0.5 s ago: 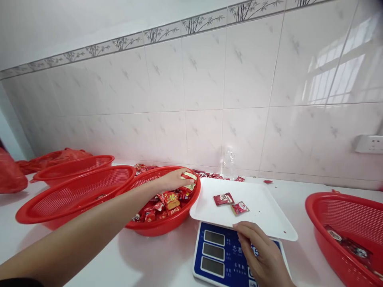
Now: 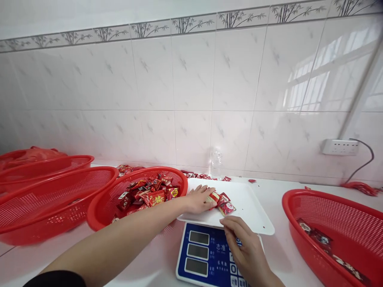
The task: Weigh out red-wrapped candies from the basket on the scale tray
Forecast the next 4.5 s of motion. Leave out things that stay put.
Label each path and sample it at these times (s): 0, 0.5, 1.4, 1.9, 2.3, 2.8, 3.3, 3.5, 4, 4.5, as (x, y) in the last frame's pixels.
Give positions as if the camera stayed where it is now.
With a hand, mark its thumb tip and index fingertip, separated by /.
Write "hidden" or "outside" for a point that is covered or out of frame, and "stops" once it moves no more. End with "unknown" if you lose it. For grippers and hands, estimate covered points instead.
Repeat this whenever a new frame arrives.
red and cream candy packet: (213, 199) (208, 206) (216, 212) (217, 210) (221, 208) (216, 210) (218, 211) (219, 212) (218, 208) (218, 208)
left hand: (217, 203)/(215, 188) (211, 197)/(211, 198) (216, 201)/(213, 189) (207, 198)/(212, 187) (205, 197)/(210, 187) (202, 203)/(207, 182) (133, 231)/(134, 221) (133, 232)/(139, 219) unknown
right hand: (230, 231)/(221, 224) (230, 230)/(221, 224) (223, 228)/(219, 211) (226, 229)/(219, 218) (232, 224)/(226, 217) (225, 228)/(220, 215) (227, 237)/(221, 226) (227, 236)/(221, 226) (237, 224)/(231, 215) (243, 217)/(237, 209)

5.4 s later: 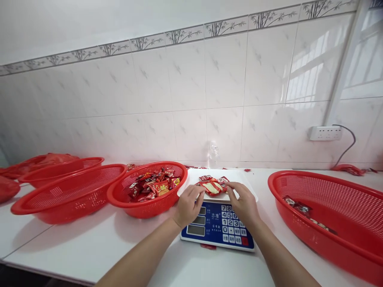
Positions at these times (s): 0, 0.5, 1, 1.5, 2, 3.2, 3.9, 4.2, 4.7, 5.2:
left hand: (203, 194)/(207, 191) (199, 206)/(203, 203) (198, 202)/(202, 200) (198, 203)/(201, 200) (220, 235)/(230, 224) (218, 162)/(224, 157) (223, 173)/(226, 155) (225, 175)/(227, 152) (217, 175)/(217, 150) (198, 163)/(201, 152)
right hand: (229, 189)/(224, 184) (231, 189)/(228, 185) (231, 190)/(229, 185) (229, 190)/(226, 185) (216, 238)/(202, 223) (214, 170)/(194, 165) (212, 155)/(198, 146) (212, 157)/(197, 146) (209, 163)/(210, 141) (224, 168)/(227, 161)

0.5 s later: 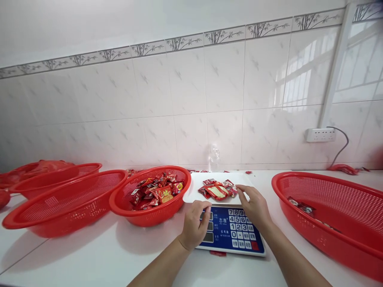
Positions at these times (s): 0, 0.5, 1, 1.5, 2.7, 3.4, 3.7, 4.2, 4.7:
left hand: (208, 210)/(212, 207) (207, 206)/(210, 203) (207, 207)/(210, 203) (231, 239)/(241, 228) (225, 165)/(231, 160) (230, 175)/(232, 157) (232, 177)/(232, 154) (223, 177)/(222, 153) (203, 166)/(205, 155)
right hand: (239, 191)/(235, 187) (239, 192)/(235, 188) (237, 193)/(234, 187) (228, 242)/(213, 227) (221, 172)/(201, 168) (219, 158)/(204, 149) (218, 159)/(204, 149) (215, 166)/(215, 143) (229, 170)/(231, 163)

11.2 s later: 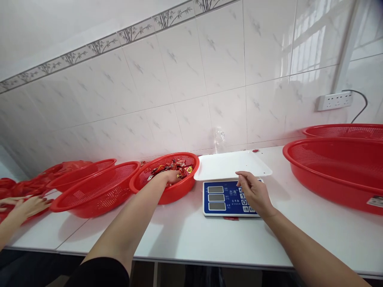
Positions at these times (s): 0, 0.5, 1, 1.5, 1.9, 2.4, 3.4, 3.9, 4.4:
handful of red and orange candies: hidden hidden hidden hidden hidden (156, 191) (191, 159) (225, 168) (225, 168)
left hand: (184, 176)/(184, 171) (183, 189)/(180, 174) (184, 178)/(180, 178) (180, 182)/(176, 179) (157, 198)/(158, 186) (151, 203)/(158, 200) (197, 160)/(198, 162) (194, 162)/(193, 158) (166, 190)/(162, 189)

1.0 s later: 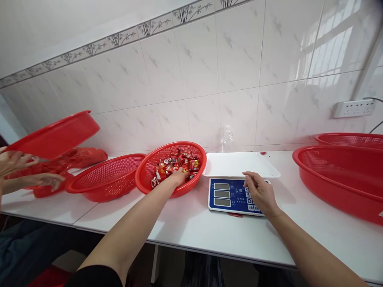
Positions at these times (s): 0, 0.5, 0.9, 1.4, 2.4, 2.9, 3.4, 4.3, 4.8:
handful of red and orange candies: hidden hidden hidden (164, 181) (200, 153) (233, 166) stops
left hand: (191, 172)/(187, 172) (187, 175)/(183, 172) (165, 188)/(165, 177) (160, 191)/(166, 190) (206, 156)/(206, 158) (202, 158)/(201, 153) (174, 182)/(169, 180) unknown

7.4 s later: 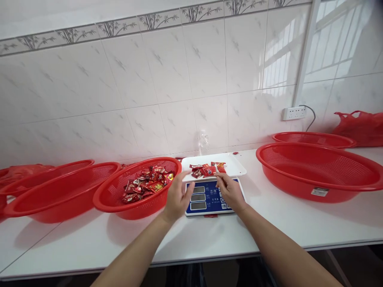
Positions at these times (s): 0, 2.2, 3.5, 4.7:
left hand: (192, 184)/(191, 172) (192, 202)/(197, 202) stops
right hand: (219, 179)/(214, 176) (260, 151)/(265, 146) (221, 155)/(224, 153) (252, 148)/(269, 129)

